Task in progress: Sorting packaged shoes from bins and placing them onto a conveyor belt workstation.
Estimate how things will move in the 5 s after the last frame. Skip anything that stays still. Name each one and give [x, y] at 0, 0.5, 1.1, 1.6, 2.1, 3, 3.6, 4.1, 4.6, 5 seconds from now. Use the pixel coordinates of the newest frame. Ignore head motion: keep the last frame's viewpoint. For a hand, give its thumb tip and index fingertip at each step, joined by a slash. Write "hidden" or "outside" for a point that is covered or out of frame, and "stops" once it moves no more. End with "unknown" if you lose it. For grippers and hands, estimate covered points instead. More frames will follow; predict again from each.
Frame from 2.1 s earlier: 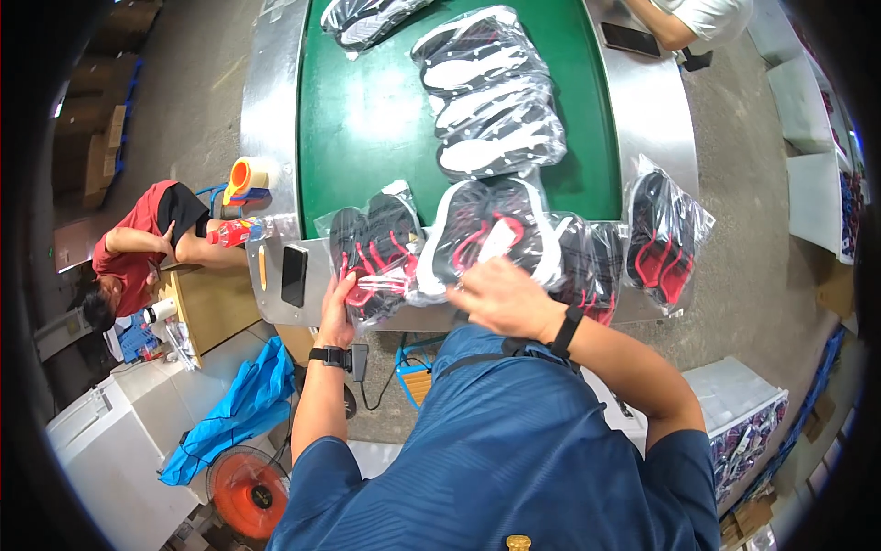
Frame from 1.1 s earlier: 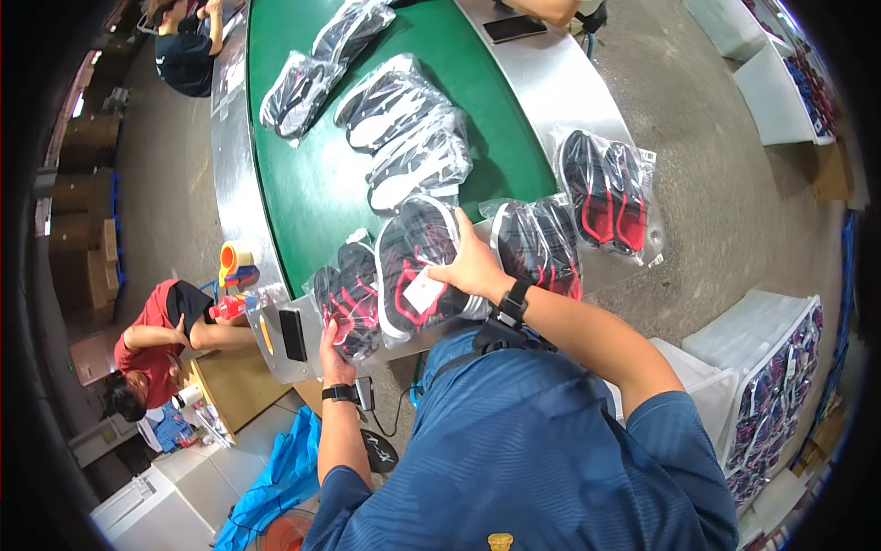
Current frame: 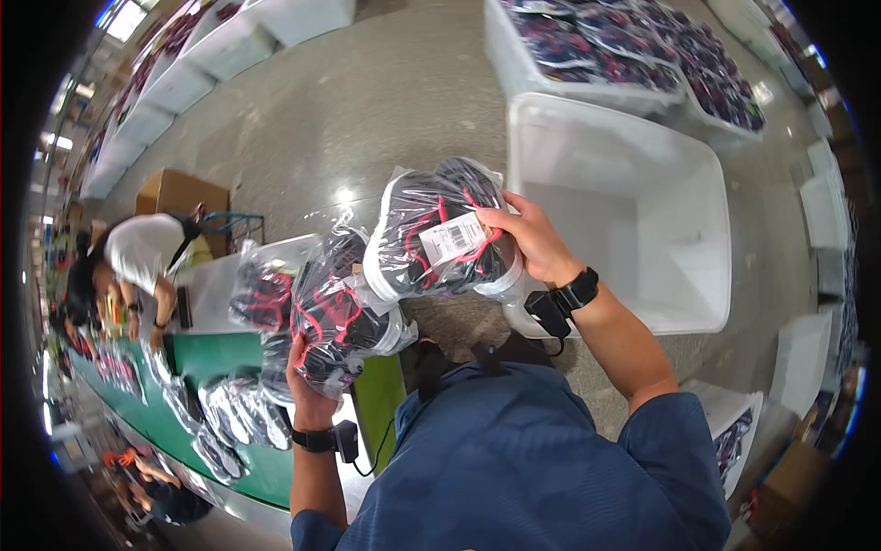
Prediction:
bagged black and red shoes: [341, 310] [494, 280] [582, 226] [588, 208] stops
bagged black and red shoes: [443, 234] [596, 267] [655, 230] [624, 220] stops
bagged black and red shoes: [310, 376] [310, 376] [310, 376] [310, 376] [310, 376] [361, 334] [355, 340] [359, 340] [354, 352] [361, 354]
bagged black and red shoes: [245, 417] [245, 417] [245, 417] [245, 417] [245, 417] [307, 406] [336, 462] [380, 461] [354, 428] [332, 434]
left hand: [298, 337]/[320, 319] [536, 250]/[546, 256] [598, 246]/[570, 227] [452, 365]/[441, 357] [317, 440]/[322, 440] [303, 416]/[291, 415] [332, 479]/[308, 484] [369, 487]/[365, 489] [325, 463]/[320, 456] [289, 448]/[300, 432]
right hand: [484, 212]/[481, 201] [661, 253]/[657, 259] [701, 233]/[718, 225] [564, 267]/[561, 258] [359, 311]/[356, 295] [355, 328]/[366, 312] [344, 336]/[358, 317] [343, 358]/[350, 342] [321, 381]/[318, 358] [321, 354]/[331, 359]

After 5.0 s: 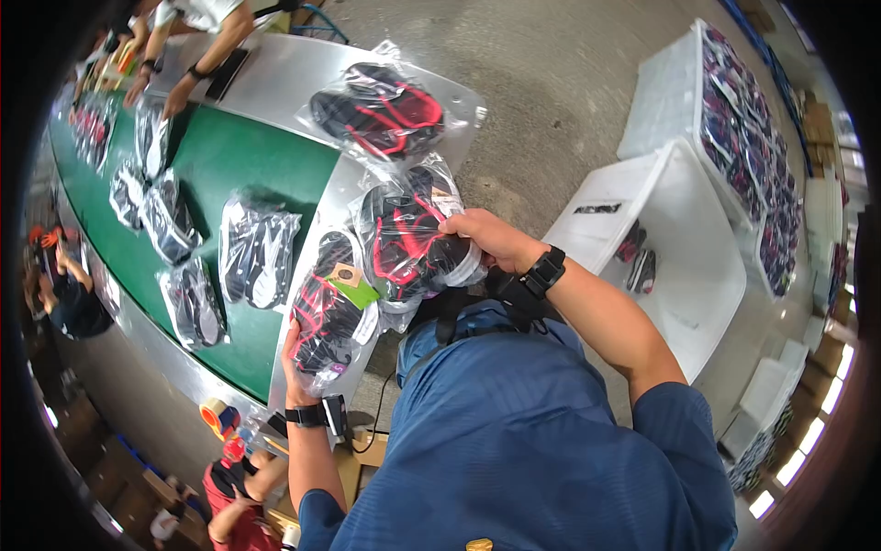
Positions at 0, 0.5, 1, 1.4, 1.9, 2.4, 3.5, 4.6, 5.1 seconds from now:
bagged black and red shoes: [410, 237] [536, 240] [643, 293] [622, 227] stops
bagged black and red shoes: [332, 310] [430, 245] [583, 248] [610, 213] stops
bagged black and red shoes: [257, 251] [257, 251] [257, 251] [257, 251] [257, 251] [257, 251] [288, 257] [354, 231] [350, 232]
bagged black and red shoes: [193, 303] [193, 303] [193, 303] [193, 303] [193, 303] [193, 303] [246, 325] [281, 305] [291, 311]
left hand: [298, 317]/[320, 299] [496, 262]/[477, 237] [675, 269]/[659, 232] [616, 269]/[607, 253] [431, 336]/[429, 335] [321, 323]/[317, 322] [242, 335]/[246, 331] [311, 329]/[275, 344] [301, 351]/[286, 334]
right hand: [446, 226]/[443, 237] [629, 278]/[616, 269] [696, 319]/[687, 316] [678, 286]/[681, 289] [641, 293]/[635, 291] [557, 230]/[551, 223] [296, 251]/[317, 218] [379, 244]/[388, 186] [397, 248]/[395, 204]

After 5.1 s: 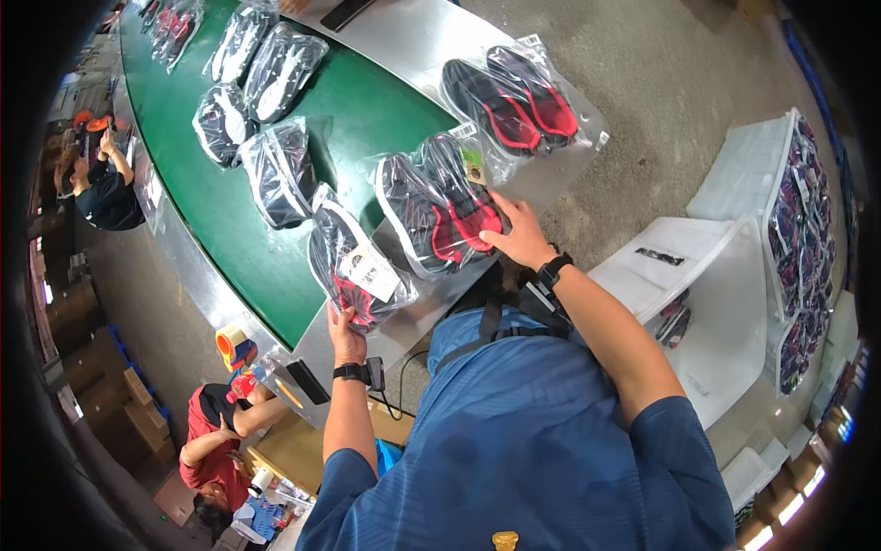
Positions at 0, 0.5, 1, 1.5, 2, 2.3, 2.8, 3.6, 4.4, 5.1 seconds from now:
bagged black and red shoes: [438, 204] [451, 223] [502, 223] [650, 337] [646, 350] stops
bagged black and red shoes: [354, 264] [364, 235] [373, 210] [613, 265] [636, 320] stops
bagged black and red shoes: [281, 172] [281, 172] [281, 172] [281, 172] [281, 172] [281, 172] [281, 172] [345, 206] [381, 230] [383, 223]
left hand: [350, 307]/[337, 286] [386, 288]/[349, 262] [407, 287]/[405, 271] [672, 351]/[678, 311] [614, 356]/[612, 342] [538, 312]/[530, 295] [452, 304]/[443, 291] [324, 213]/[320, 215] [353, 267]/[357, 253] [372, 249]/[343, 233]
right hand: [487, 236]/[496, 192] [514, 248]/[526, 219] [606, 296]/[603, 274] [697, 412]/[696, 400] [673, 410]/[671, 410] [669, 370]/[669, 367] [657, 305]/[663, 294] [605, 229]/[613, 211] [571, 219]/[574, 201] [569, 107]/[583, 96]

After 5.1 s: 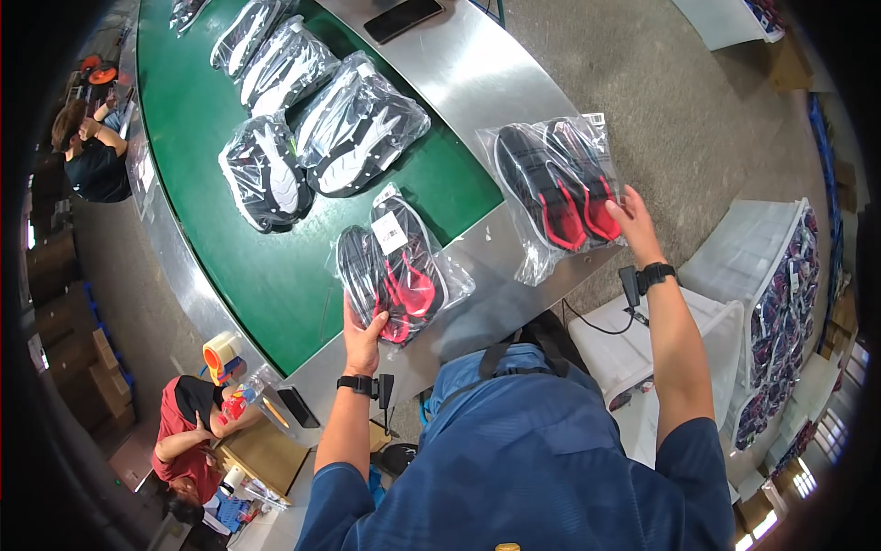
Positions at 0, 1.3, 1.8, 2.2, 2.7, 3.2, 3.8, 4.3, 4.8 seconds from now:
bagged black and red shoes: [559, 185] [477, 192] [555, 254] [610, 372] [632, 398] [600, 333] stops
bagged black and red shoes: [392, 271] [385, 224] [455, 207] [541, 281] [594, 330] [596, 309] stops
large white plastic bin: [674, 372] [674, 372] [674, 372] [674, 372] [674, 372] [674, 372] [644, 380] [628, 376] [630, 371]
left hand: [386, 315]/[354, 286] [382, 269]/[382, 247] [483, 268]/[494, 266] [623, 375]/[624, 352] [652, 422]/[656, 386] [556, 372]/[554, 357] [553, 380]/[545, 363] [616, 344]/[615, 328] [565, 361]/[588, 346]
right hand: [611, 206]/[624, 190] [533, 241]/[559, 207] [638, 334]/[632, 310] [656, 448]/[660, 433] [660, 462]/[663, 455] [625, 432]/[624, 428] [595, 455]/[608, 445] [576, 440]/[588, 432] [587, 417]/[601, 406]

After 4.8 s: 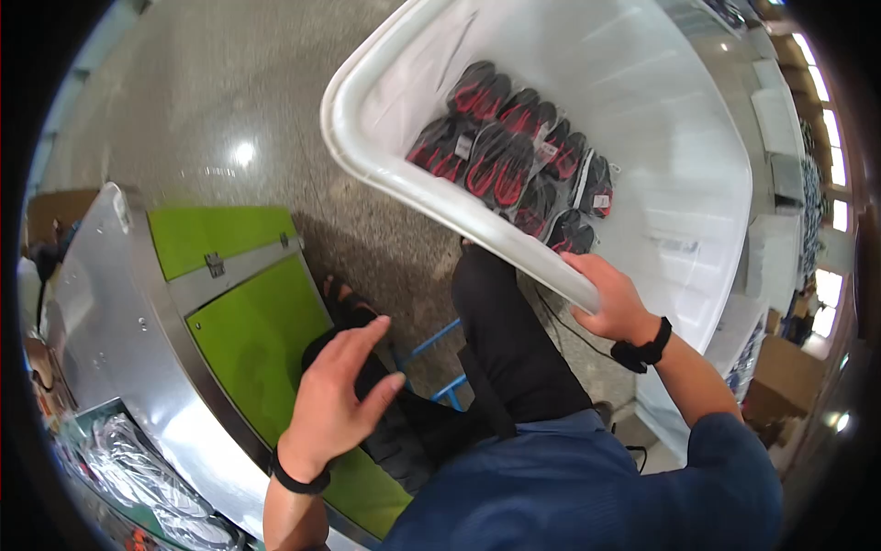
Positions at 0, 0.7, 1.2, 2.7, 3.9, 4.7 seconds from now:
bagged black and red shoes: [196, 524] [196, 524] [216, 504] [368, 514] [552, 139] [552, 139]
bagged black and red shoes: [145, 457] [145, 457] [145, 457] hidden hidden [178, 412]
large white plastic bin: [551, 158] [598, 166] [565, 132] [601, 176] stops
left hand: [389, 376]/[378, 318] outside/[272, 550] [220, 533]/[222, 517] outside [389, 493]/[354, 465] [159, 478]/[170, 472]
right hand: [578, 304]/[571, 267] [592, 307]/[591, 279] [579, 301]/[586, 278] [579, 463]/[568, 420] [667, 235]/[656, 233] [587, 304]/[582, 275]

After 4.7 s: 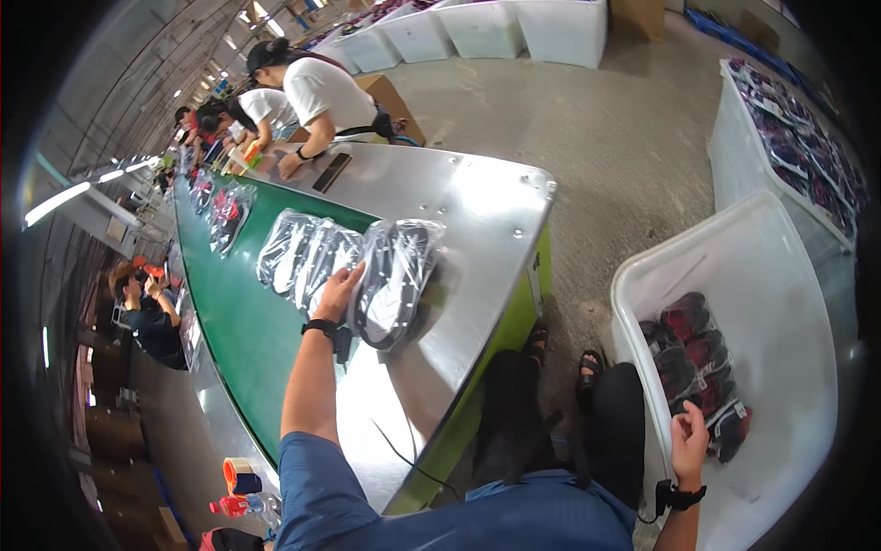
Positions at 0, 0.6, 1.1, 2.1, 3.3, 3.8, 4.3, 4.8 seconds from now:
bagged black and red shoes: [394, 282] [378, 291] [410, 371] [489, 411] [727, 386] stops
bagged black and red shoes: [330, 264] [330, 264] [330, 264] [330, 264] [330, 264] [330, 264] [363, 289] [366, 289]
left hand: [358, 272]/[353, 284] [369, 325]/[310, 300] [357, 409]/[348, 385] [492, 442]/[507, 387] [481, 398]/[484, 377] [402, 350]/[390, 325] [341, 280]/[324, 278] [341, 288]/[335, 304]
right hand: [677, 421]/[685, 404] [664, 413]/[672, 394] [630, 405]/[635, 383] [641, 387]/[635, 369] [710, 423]/[706, 421] [652, 388]/[663, 370] [648, 381]/[660, 373] [645, 379]/[655, 374]

